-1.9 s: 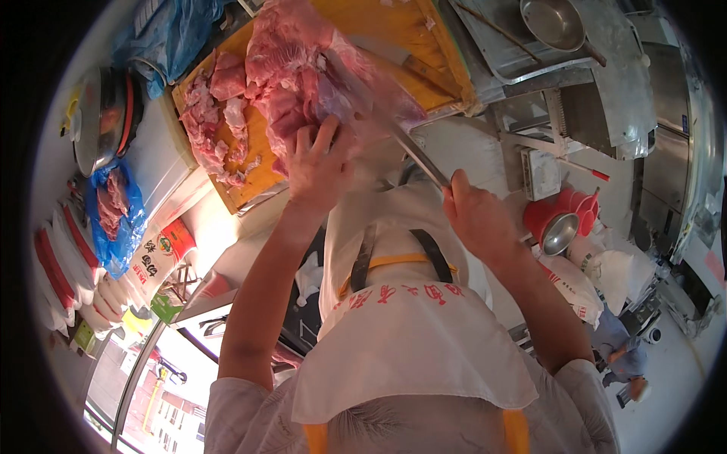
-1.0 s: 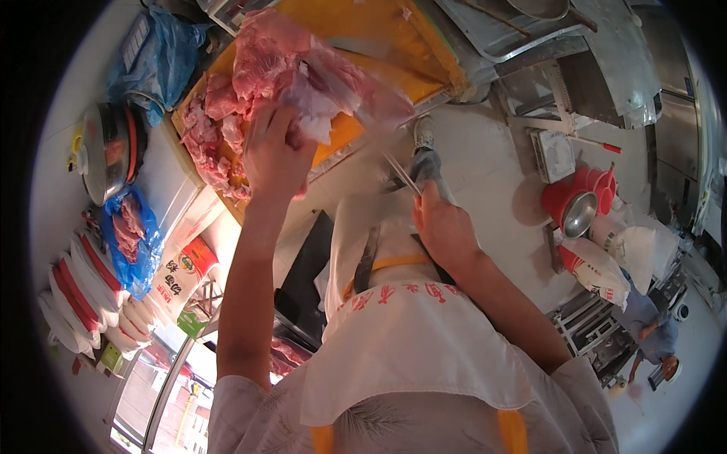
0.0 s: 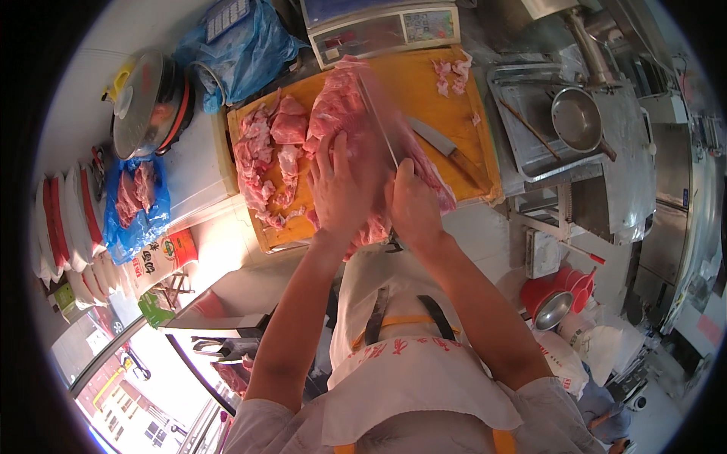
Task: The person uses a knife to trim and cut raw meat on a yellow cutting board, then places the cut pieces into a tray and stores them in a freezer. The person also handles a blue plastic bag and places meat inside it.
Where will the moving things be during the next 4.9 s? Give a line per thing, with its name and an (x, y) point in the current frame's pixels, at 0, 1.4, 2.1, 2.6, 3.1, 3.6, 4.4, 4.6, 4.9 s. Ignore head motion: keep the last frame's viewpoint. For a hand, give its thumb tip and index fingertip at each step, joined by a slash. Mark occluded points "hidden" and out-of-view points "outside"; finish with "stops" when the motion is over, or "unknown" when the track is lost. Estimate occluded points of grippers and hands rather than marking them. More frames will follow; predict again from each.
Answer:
broad steel cleaver: (382, 123) (364, 96) (381, 110) (383, 122) (386, 145) (411, 163) (383, 114) (369, 104) (366, 101)
large slab of raw meat: (346, 136) (340, 152) (347, 162) (346, 170) (345, 174) (346, 179) (352, 178) (346, 174) (341, 171)
left hand: (366, 167)/(341, 134) (365, 187)/(344, 157) (353, 194)/(334, 166) (355, 200)/(339, 175) (345, 202)/(332, 178) (340, 210)/(329, 184) (349, 134)/(325, 109) (338, 129)/(320, 105) (328, 124)/(312, 102)
right hand: (390, 179)/(402, 179) (369, 135)/(377, 128) (380, 159)/(393, 146) (387, 179)/(394, 170) (391, 207)/(398, 202) (409, 213)/(424, 207) (389, 163)/(402, 153) (377, 152)/(388, 140) (370, 142)/(378, 130)

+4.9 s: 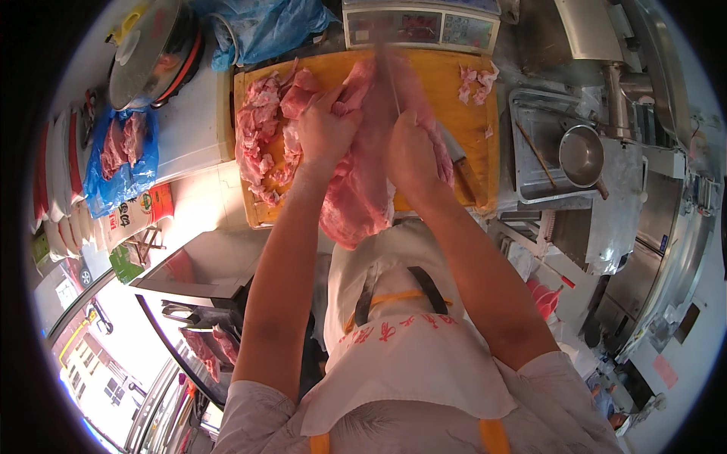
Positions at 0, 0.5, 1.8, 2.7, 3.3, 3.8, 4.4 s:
broad steel cleaver: (390, 89) (380, 74) (474, 109) stops
large slab of raw meat: (357, 161) (355, 154) (367, 184) stops
long strip of meat with silvery membrane: hidden hidden (459, 145) (464, 157) (535, 223) (436, 245) (349, 177)
left hand: (355, 111)/(342, 83) (352, 105)/(339, 86) (467, 133)/(432, 113) (475, 132)/(462, 141) (525, 181)/(518, 151) (368, 225)/(349, 185) (325, 229)/(324, 219)
right hand: (393, 137)/(403, 126) (400, 126)/(406, 117) (510, 169)/(522, 157) (471, 219)/(490, 202) (553, 267)/(530, 230) (515, 267)/(478, 231) (414, 171)/(411, 147)

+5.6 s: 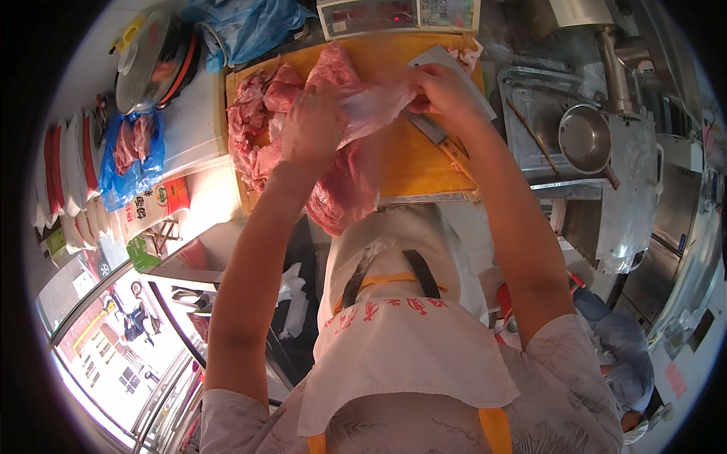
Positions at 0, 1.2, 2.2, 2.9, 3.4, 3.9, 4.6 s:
pointed knife with wooden handle: (441, 140) (464, 161) (488, 156) (454, 164) (454, 173) (387, 171) (363, 172)
long strip of meat with silvery membrane: (350, 117) (369, 108) (391, 99) (373, 109) (366, 115) (337, 116) (322, 115)
left hand: (333, 113)/(333, 93) (393, 116)/(393, 103) (407, 111)/(411, 96) (362, 116)/(364, 99) (338, 125)/(343, 110) (319, 112)/(324, 103) (305, 116)/(307, 109)
right hand: (403, 70)/(406, 81) (478, 191)/(484, 180) (502, 188)/(491, 185) (479, 197)/(455, 193) (481, 203)/(459, 208) (394, 210)/(384, 203) (359, 211)/(359, 203)

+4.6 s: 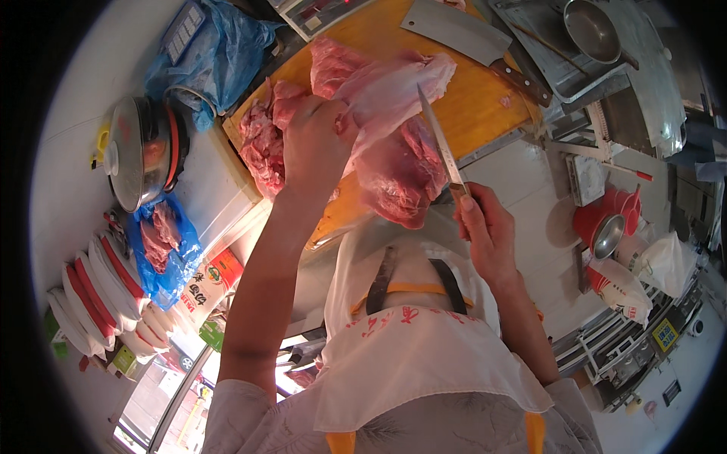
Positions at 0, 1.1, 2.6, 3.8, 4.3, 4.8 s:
pointed knife with wooden handle: (445, 153) (427, 151) (426, 135) (441, 125) (443, 116) (451, 111)
long strip of meat with silvery membrane: (366, 109) (375, 90) (384, 88) (397, 86) stops
left hand: (346, 118)/(344, 109) (365, 122)/(365, 113) (372, 121)/(356, 102) (384, 121)/(373, 109) (382, 122)/(374, 112) (383, 123)/(378, 114)
right hand: (466, 199)/(457, 192) (444, 190)/(455, 167) (437, 167)/(450, 145) (443, 155)/(461, 134) (448, 153)/(466, 133) (457, 153)/(477, 137)

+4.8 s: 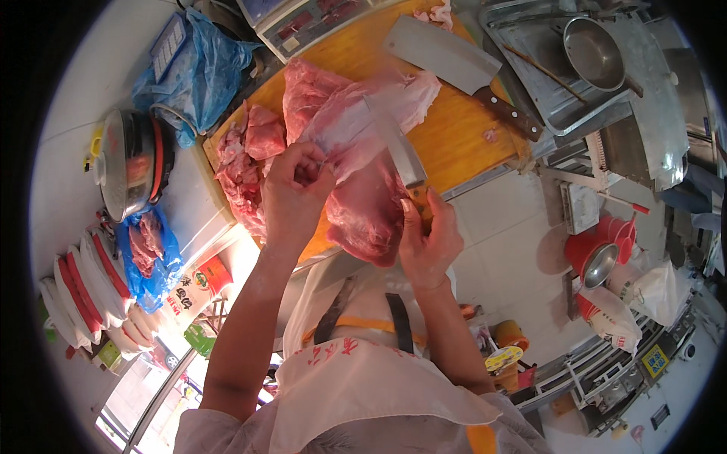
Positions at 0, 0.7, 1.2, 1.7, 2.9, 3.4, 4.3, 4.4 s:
pointed knife with wooden handle: (404, 157) (408, 134) (423, 117) (430, 132) (637, 180) (604, 168) (409, 185) (405, 187)
long strip of meat with silvery membrane: (346, 129) (353, 130) (357, 126) (347, 131) (337, 131) (376, 111) (354, 121) (354, 120)
left hand: (328, 170)/(322, 161) (332, 173)/(329, 168) (334, 172)/(333, 166) (322, 174)/(318, 169) (312, 175)/(310, 160) (372, 120)/(380, 88) (298, 125)/(304, 127) (313, 135)/(313, 138)
right hand: (408, 204)/(431, 188) (413, 187)/(435, 171) (425, 167)/(450, 152) (434, 185)/(456, 169) (587, 227)/(608, 238) (571, 210)/(584, 210) (438, 233)/(428, 220) (438, 232)/(430, 218)

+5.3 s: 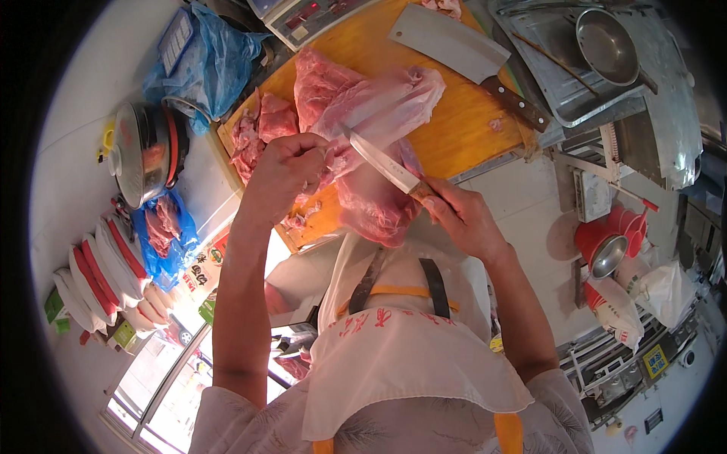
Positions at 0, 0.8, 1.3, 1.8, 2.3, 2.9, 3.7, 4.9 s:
pointed knife with wooden handle: (395, 174) (368, 191) (424, 168) (450, 162) (445, 156) (438, 142) (432, 143) (432, 139)
long strip of meat with silvery membrane: (358, 125) (337, 139) (344, 134) (388, 115) (385, 110) (383, 106) (376, 100) (374, 102)
left hand: (322, 154)/(331, 158) (280, 176)/(290, 175) (321, 156)/(303, 174) (354, 139)/(357, 135) (363, 119)/(362, 115) (372, 112)/(364, 100) (370, 112)/(359, 80) (369, 113)/(357, 84)
right hand: (428, 202)/(420, 183) (401, 217)/(400, 196) (444, 212)/(437, 198) (466, 202)/(477, 178) (460, 195)/(471, 172) (452, 181)/(465, 158) (448, 188)/(460, 160) (447, 182)/(459, 157)

